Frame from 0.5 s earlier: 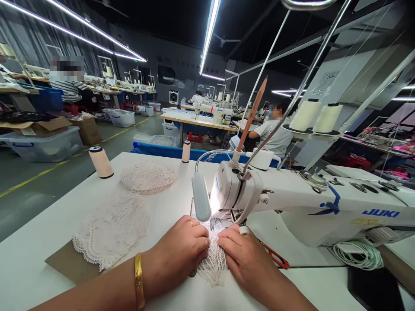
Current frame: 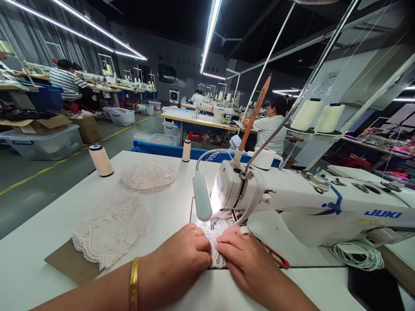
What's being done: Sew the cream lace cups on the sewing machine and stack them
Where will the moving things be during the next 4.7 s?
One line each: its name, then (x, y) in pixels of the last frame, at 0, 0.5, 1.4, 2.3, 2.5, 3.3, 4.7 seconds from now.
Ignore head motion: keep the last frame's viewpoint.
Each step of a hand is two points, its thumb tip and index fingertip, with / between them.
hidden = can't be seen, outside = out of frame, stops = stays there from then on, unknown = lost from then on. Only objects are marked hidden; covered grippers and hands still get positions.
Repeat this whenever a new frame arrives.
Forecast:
cream lace cup: (215, 242) (214, 234) (217, 218) (181, 273) (182, 269) (198, 271) (208, 254)
left hand: (204, 256)/(204, 272) (203, 249)/(201, 267) (205, 230)/(211, 230) (186, 239)/(188, 240) (197, 241)/(199, 232) (212, 244)/(201, 253) (208, 241)/(205, 254)
right hand: (232, 253)/(219, 258) (231, 251)/(217, 254) (235, 237)/(215, 225) (209, 263)/(201, 274) (217, 253)/(217, 265) (215, 243)/(216, 248) (221, 239)/(217, 250)

